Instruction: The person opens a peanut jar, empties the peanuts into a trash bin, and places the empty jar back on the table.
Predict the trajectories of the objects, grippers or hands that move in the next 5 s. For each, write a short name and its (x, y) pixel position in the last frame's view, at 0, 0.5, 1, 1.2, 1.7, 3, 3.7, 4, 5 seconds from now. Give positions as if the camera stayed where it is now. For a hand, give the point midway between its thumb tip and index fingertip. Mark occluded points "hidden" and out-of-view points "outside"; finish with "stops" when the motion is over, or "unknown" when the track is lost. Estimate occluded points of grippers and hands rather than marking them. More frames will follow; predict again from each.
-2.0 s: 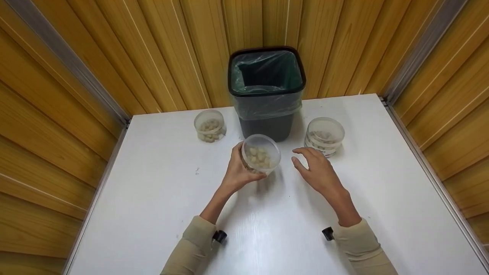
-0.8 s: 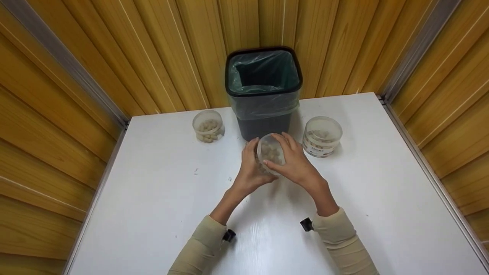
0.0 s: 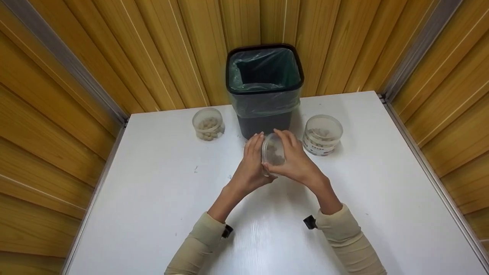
clear plastic peanut jar: (268, 154) (267, 155) (267, 158) (268, 155) (267, 155) (264, 159) (260, 157) (258, 154) (248, 153)
clear round jar lid: (275, 151) (273, 154) (272, 156) (274, 152) (274, 153) (271, 156) (274, 155) (285, 149) (279, 156)
left hand: (274, 161) (270, 161) (271, 162) (272, 161) (271, 162) (269, 162) (265, 161) (259, 160) (248, 158)
right hand: (273, 150) (270, 155) (268, 160) (272, 149) (271, 152) (270, 160) (272, 164) (281, 154) (283, 158)

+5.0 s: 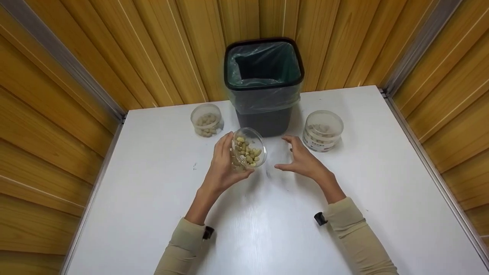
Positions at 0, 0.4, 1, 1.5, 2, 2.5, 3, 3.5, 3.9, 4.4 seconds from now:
clear plastic peanut jar: (247, 150) (247, 150) (248, 151) (248, 151) (248, 151) (249, 150) (251, 150) (250, 150) (227, 128) (200, 83)
left hand: (247, 155) (247, 155) (248, 156) (248, 156) (248, 156) (248, 156) (250, 155) (250, 155) (226, 134) (202, 87)
right hand: (283, 155) (285, 157) (285, 160) (281, 161) (287, 144) (305, 98) (306, 78) (302, 77) stops

